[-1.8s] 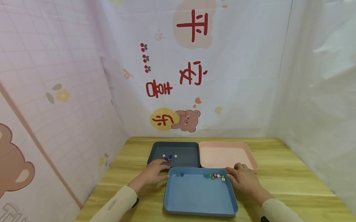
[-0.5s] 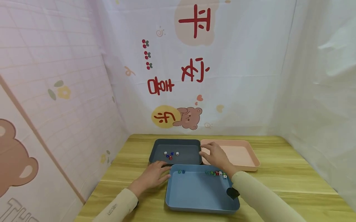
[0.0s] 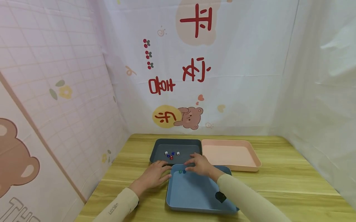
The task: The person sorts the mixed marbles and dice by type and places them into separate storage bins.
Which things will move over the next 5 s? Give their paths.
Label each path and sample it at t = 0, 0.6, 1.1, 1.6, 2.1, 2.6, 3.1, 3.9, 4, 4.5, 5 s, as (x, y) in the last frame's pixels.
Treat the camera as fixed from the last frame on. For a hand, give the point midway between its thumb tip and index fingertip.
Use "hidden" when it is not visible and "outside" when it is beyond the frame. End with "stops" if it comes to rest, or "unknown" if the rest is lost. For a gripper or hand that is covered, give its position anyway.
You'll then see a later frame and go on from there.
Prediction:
blue glass marble: (184, 171) (184, 171) (184, 172) (185, 169) (208, 152) (235, 151) (231, 161) stops
right hand: (186, 169) (185, 174) (185, 176) (187, 170) (210, 152) (236, 152) (238, 149) (236, 148) (234, 147) (226, 145) (211, 148)

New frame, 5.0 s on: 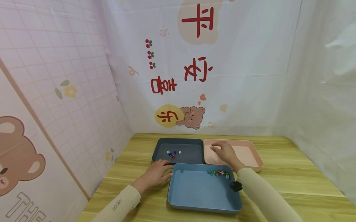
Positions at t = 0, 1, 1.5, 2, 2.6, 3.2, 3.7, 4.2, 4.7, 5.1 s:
green glass marble: (182, 170) (182, 170) (182, 170) (182, 171) (182, 170) (201, 153) (231, 148) (236, 151) (240, 150) (237, 153)
right hand: (213, 147) (185, 167) (183, 172) (182, 173) (183, 173) (202, 155) (232, 150) (238, 152) (241, 150) (236, 151)

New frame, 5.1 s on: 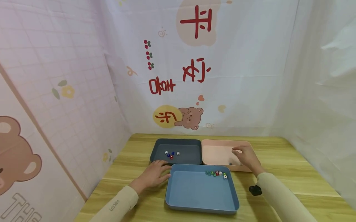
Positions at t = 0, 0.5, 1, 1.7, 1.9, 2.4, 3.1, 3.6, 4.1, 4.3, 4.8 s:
green glass marble: (235, 153) (231, 157) (227, 162) stops
green glass marble: (212, 174) (212, 174) (212, 174) (212, 174) (212, 174) (214, 174) (217, 168) (227, 155) (237, 149) stops
right hand: (234, 151) (228, 156) (220, 170) (216, 176) (216, 177) (215, 178) (218, 168) (229, 157) (238, 150) stops

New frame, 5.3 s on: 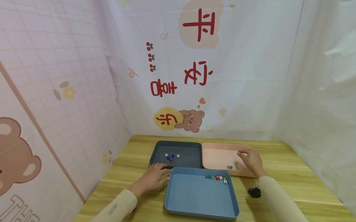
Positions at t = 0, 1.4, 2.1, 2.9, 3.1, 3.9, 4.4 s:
green glass marble: (213, 178) (213, 178) (213, 178) (212, 177) (212, 177) (215, 167) (225, 155)
right hand: (239, 154) (222, 164) (216, 178) (213, 181) (213, 181) (217, 169) (227, 157)

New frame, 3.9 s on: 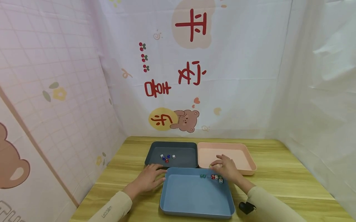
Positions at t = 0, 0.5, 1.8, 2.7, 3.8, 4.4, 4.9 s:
green glass marble: (210, 166) (220, 154) (230, 152) hidden hidden hidden hidden
right hand: (212, 168) (221, 156) (232, 152) (230, 154) (216, 162) (210, 171) (207, 177)

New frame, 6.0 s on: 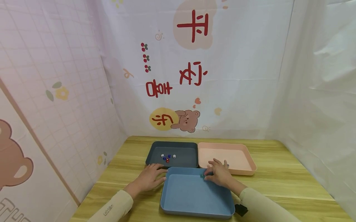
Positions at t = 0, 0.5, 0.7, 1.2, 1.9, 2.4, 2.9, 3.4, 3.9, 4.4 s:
teal glass marble: (205, 176) (209, 165) (215, 157) (230, 150) (226, 155) hidden hidden hidden hidden hidden
right hand: (206, 179) (210, 167) (217, 159) (230, 151) (228, 155) (232, 153) (228, 153) (225, 155) (220, 159) (211, 164)

